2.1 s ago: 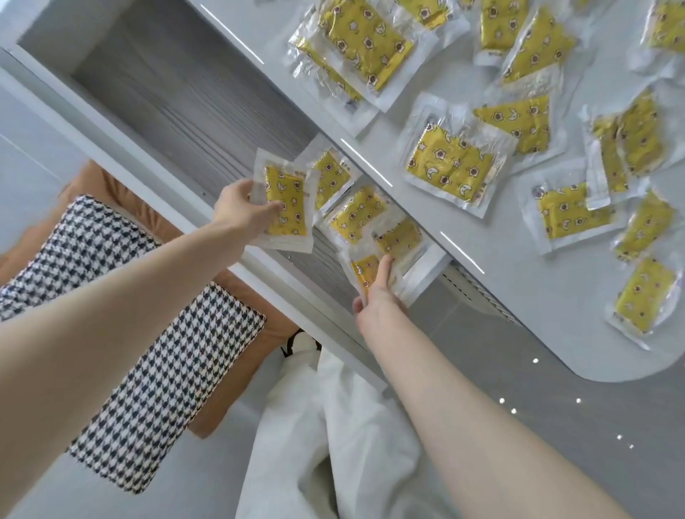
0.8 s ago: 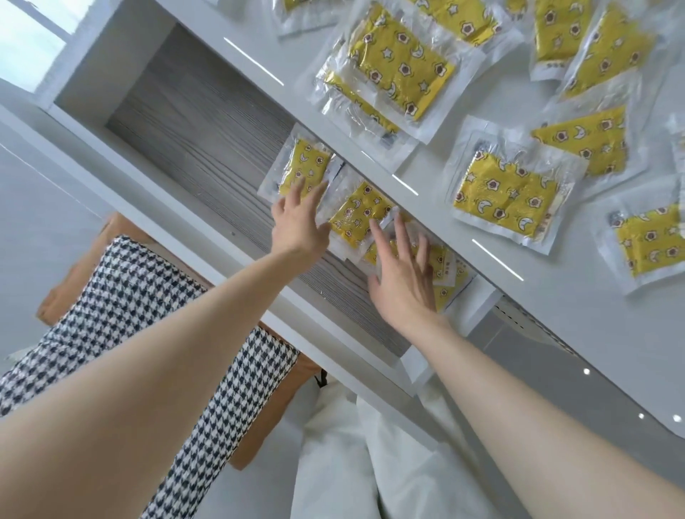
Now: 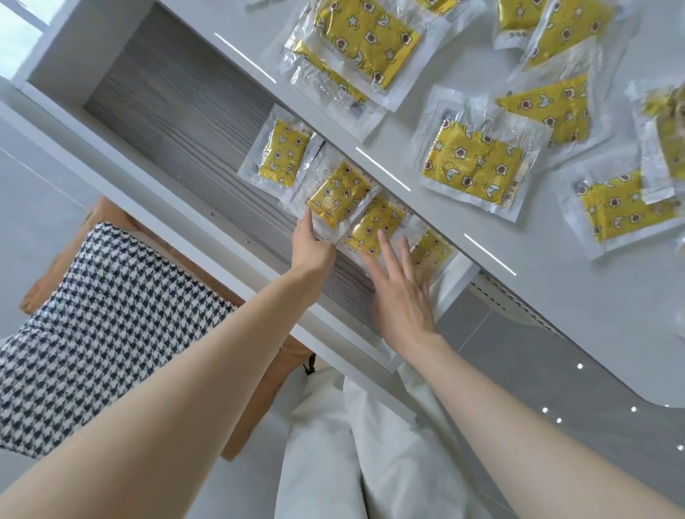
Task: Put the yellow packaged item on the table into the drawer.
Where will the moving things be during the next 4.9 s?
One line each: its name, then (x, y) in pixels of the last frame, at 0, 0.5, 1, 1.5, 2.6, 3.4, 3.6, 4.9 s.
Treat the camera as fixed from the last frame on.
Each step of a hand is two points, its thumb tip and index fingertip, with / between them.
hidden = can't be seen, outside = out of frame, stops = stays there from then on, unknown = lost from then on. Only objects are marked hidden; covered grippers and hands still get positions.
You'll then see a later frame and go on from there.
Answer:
left hand: (318, 256)/(302, 208) (316, 241)/(293, 215) (321, 305)/(329, 238) unknown
right hand: (395, 296)/(364, 241) (389, 298)/(362, 270) (456, 410)/(424, 346) unknown

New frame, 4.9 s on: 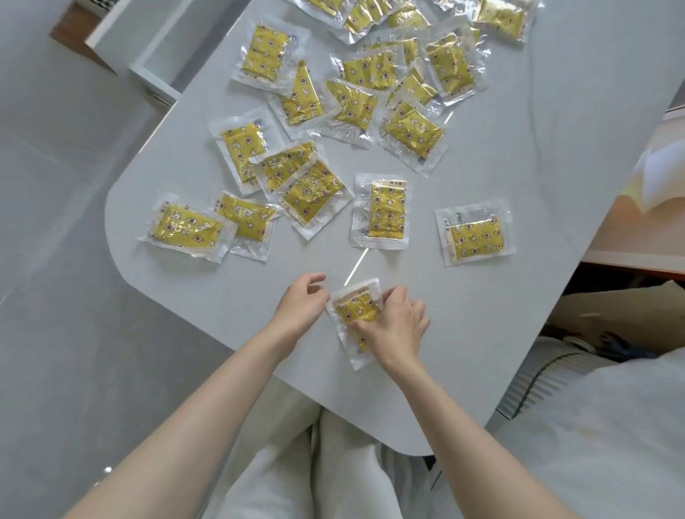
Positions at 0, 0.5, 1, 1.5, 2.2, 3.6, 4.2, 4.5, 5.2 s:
bunch of yellow packets: (358, 318) (390, 208) (378, 202) (406, 254) (424, 507) hidden outside outside outside
yellow packet: (311, 190) (311, 190) (319, 186) (342, 228) outside hidden hidden outside outside
left hand: (325, 290)/(327, 273) (307, 221)/(310, 196) (322, 204)/(292, 167) (339, 234)/(322, 229) outside unknown
right hand: (353, 317)/(381, 302) (387, 202)/(393, 210) (363, 217)/(409, 191) (399, 257)/(414, 255) outside/(465, 388) unknown

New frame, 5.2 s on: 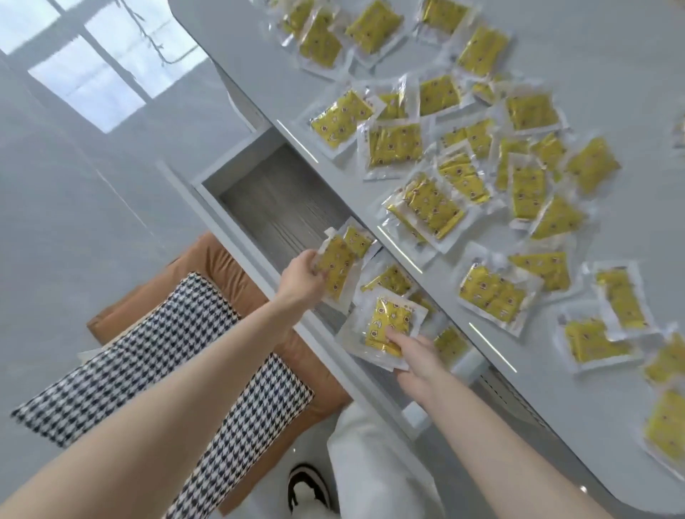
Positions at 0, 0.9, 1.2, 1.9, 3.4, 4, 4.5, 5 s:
bunch of yellow packets: (387, 324) (391, 292) (383, 284) (329, 217) (295, 193) stops
yellow packet: (335, 265) (351, 244) (325, 226) stops
left hand: (326, 264)/(318, 248) (319, 263)/(315, 252) (316, 258)/(317, 242) (272, 245)/(274, 250) (270, 267)/(285, 235) outside outside outside
right hand: (380, 332)/(385, 329) (382, 297)/(391, 297) (374, 289)/(380, 290) (333, 221)/(326, 230) (365, 300)/(360, 287) outside outside outside

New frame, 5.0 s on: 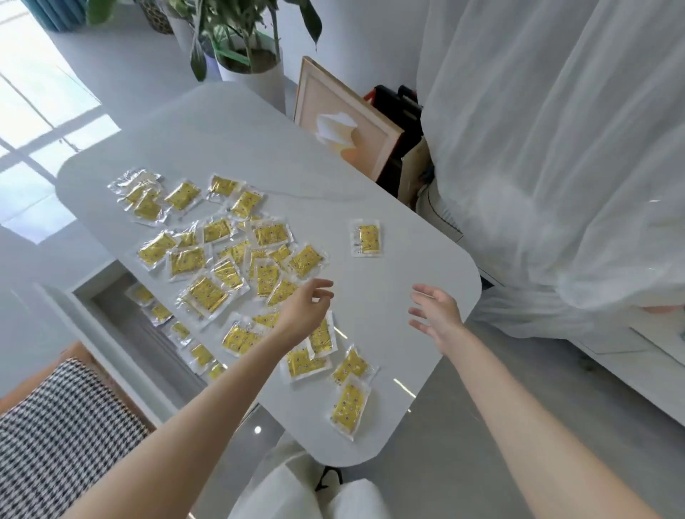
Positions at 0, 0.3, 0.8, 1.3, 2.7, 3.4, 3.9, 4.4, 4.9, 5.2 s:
yellow packet: (369, 238) (369, 238) (367, 238) (362, 275) (349, 413) (222, 400) (192, 337) (191, 334) (144, 343) (160, 336)
yellow packet: (320, 336) (320, 336) (320, 336) (320, 336) (257, 453) (67, 501) (17, 318) (89, 293) (87, 295) (120, 298)
left hand: (324, 294)/(333, 282) (333, 257)/(339, 247) (344, 253)/(344, 244) (341, 291)/(333, 284) (259, 444)/(257, 444) (72, 484)/(72, 477) (17, 306)/(27, 304) (93, 287)/(92, 291) (89, 293)/(79, 292) (122, 297)/(113, 294)
right hand: (415, 294)/(412, 286) (399, 262)/(401, 255) (364, 243)/(358, 225) (374, 280)/(356, 268) (351, 413)/(345, 412) (185, 419)/(210, 382) (154, 330)/(183, 323) (156, 316)/(179, 321) (109, 314)/(155, 325) (141, 315)/(166, 319)

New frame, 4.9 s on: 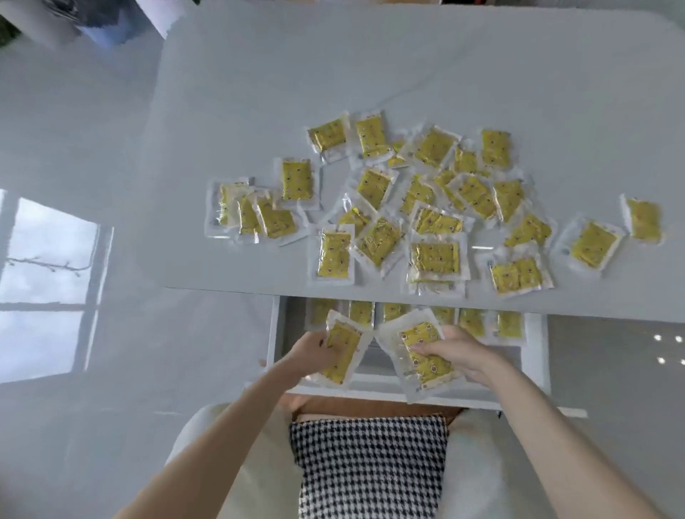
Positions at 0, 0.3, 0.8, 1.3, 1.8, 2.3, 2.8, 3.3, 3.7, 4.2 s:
yellow packet: (424, 351) (386, 338) (368, 301) (361, 293) (366, 299) (345, 313) (356, 318) stops
yellow packet: (340, 350) (329, 334) (329, 303) (325, 303) (325, 313) (319, 327) (304, 336) (327, 332) (311, 364) (311, 364)
left hand: (338, 347)/(336, 353) (330, 331)/(322, 335) (329, 298)/(325, 296) (328, 295)/(309, 282) (322, 309)/(310, 280) (299, 322)/(298, 304) (298, 321)/(301, 300) (315, 330)/(327, 287) (341, 332)/(348, 301) (356, 298)/(360, 277)
right hand: (400, 348)/(419, 327) (371, 332)/(385, 319) (356, 297)/(379, 282) (354, 296)/(374, 277) (359, 312)/(375, 298) (347, 323)/(349, 326) (328, 303)/(324, 284) (359, 329)/(343, 299) (375, 335)/(367, 312) (416, 300)/(417, 279)

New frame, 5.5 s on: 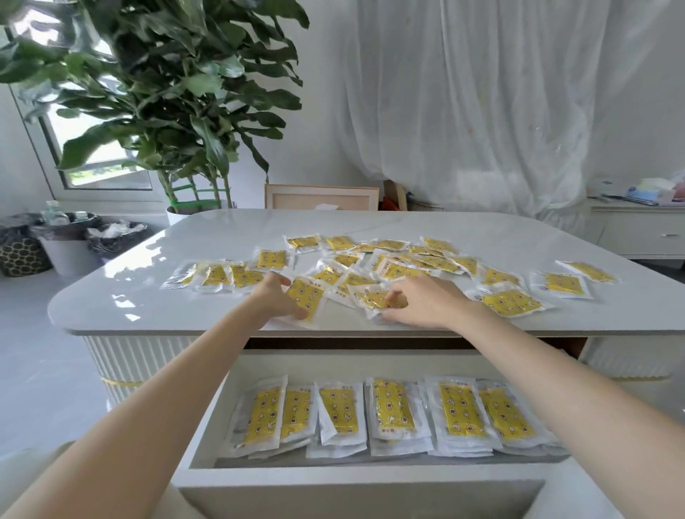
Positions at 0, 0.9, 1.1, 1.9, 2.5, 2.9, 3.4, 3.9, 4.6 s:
yellow packet: (305, 296) (303, 290) (317, 315) (347, 407) (343, 417) (341, 409) stops
bunch of yellow packets: (380, 300) (394, 294) (390, 304) (410, 385) (391, 386) (446, 394) (454, 407) (442, 406) (438, 416)
left hand: (307, 314)/(287, 285) (289, 286)/(296, 261) (301, 311)/(313, 288) (330, 416)/(333, 398) (330, 424)/(336, 403) (397, 458)/(394, 395) (387, 452)/(409, 393) (388, 454)/(402, 390) (345, 387)/(348, 367)
right hand: (380, 309)/(386, 303) (379, 307)/(404, 288) (379, 321)/(388, 308) (403, 398)/(419, 385) (389, 387)/(402, 387) (448, 402)/(453, 389) (457, 398)/(482, 399) (444, 420)/(452, 381) (396, 361)/(384, 353)

